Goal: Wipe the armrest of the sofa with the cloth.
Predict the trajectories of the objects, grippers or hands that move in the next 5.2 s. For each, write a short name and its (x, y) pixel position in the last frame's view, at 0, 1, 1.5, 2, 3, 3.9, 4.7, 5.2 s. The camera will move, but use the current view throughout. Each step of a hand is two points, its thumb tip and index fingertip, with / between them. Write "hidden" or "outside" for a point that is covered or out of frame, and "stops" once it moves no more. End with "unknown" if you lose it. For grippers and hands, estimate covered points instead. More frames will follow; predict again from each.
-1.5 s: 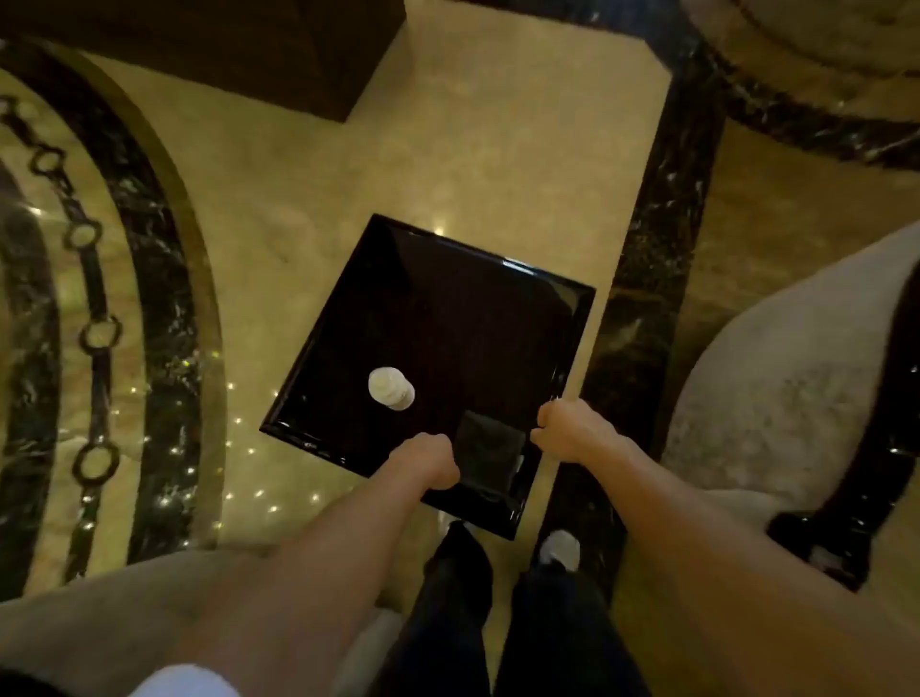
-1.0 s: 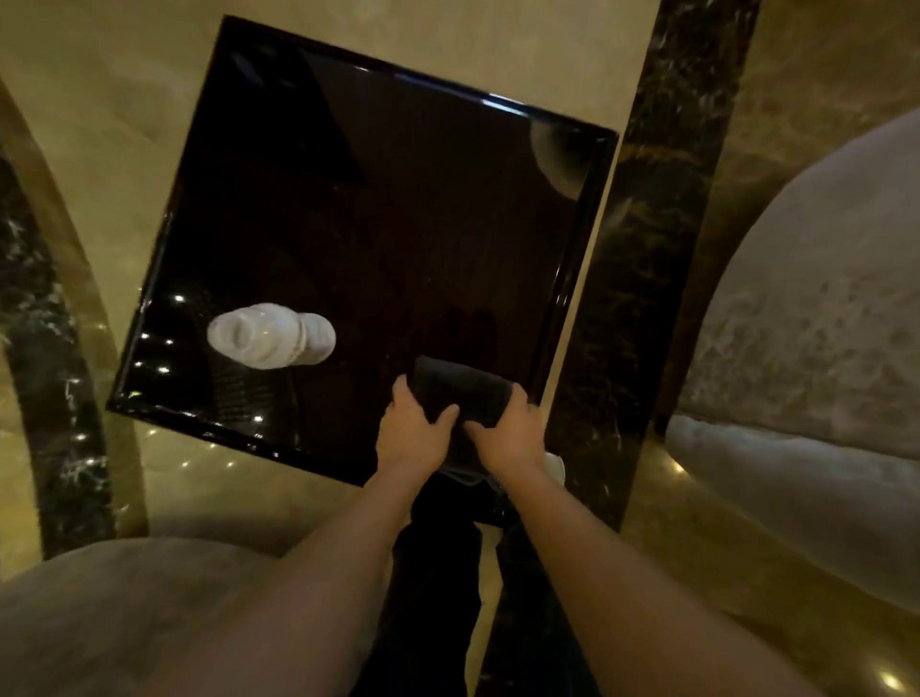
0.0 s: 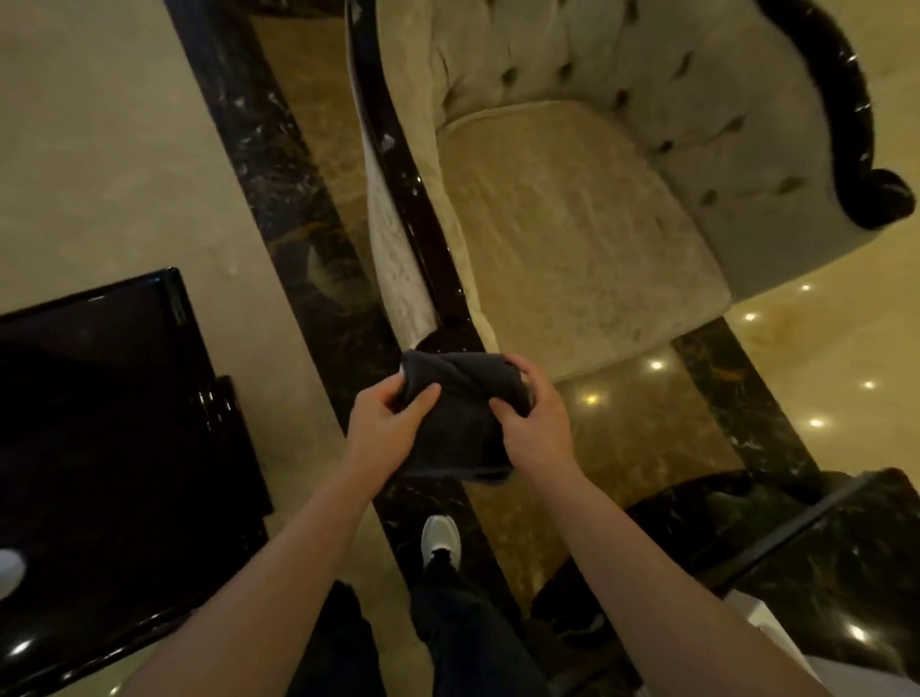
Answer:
dark gray folded cloth: (460, 414) (446, 329) (435, 326) (435, 334) (376, 140) outside outside outside
left hand: (435, 386)/(437, 386) (431, 374)/(415, 347) (466, 399)/(416, 356) (482, 404)/(426, 339) (427, 218)/(405, 190) outside outside outside
right hand: (489, 399)/(497, 350) (416, 329)/(472, 291) (412, 322)/(458, 275) (424, 308)/(470, 258) (354, 150)/(383, 69) outside outside outside

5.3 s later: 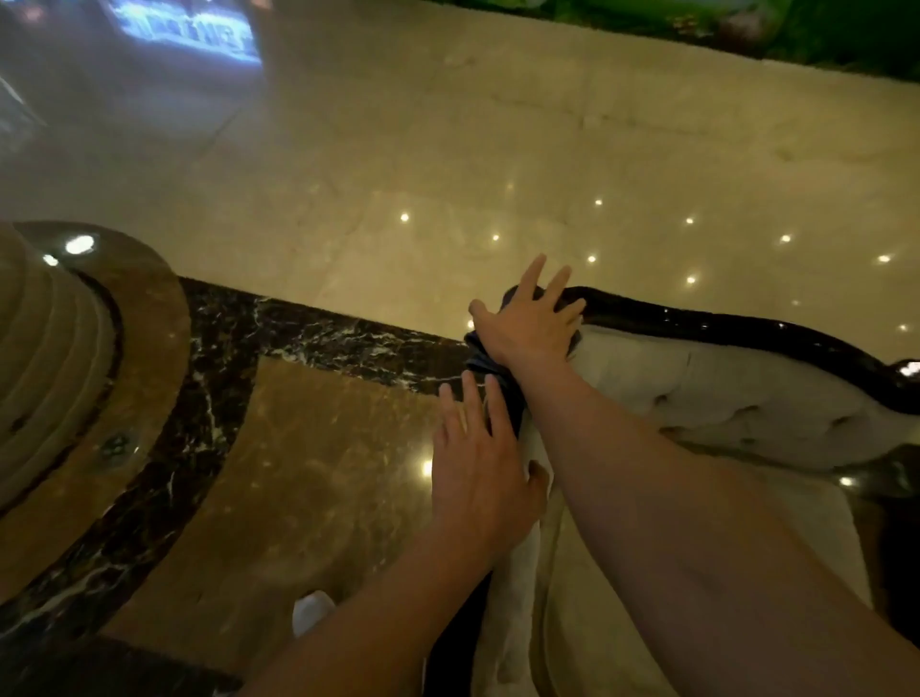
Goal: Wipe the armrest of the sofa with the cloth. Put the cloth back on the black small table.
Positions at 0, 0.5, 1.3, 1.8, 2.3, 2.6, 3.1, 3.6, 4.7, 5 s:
dark gray folded cloth: (506, 339) (581, 303) (734, 309) (862, 351) outside outside outside outside outside outside
left hand: (548, 450)/(484, 370) (584, 354)/(543, 268) (689, 348)/(710, 295) (823, 356)/(822, 334) (881, 391)/(883, 372) outside outside outside outside outside
right hand: (475, 300)/(541, 259) (577, 246)/(635, 257) (758, 276)/(821, 293) (875, 324)/outside outside outside outside outside outside outside

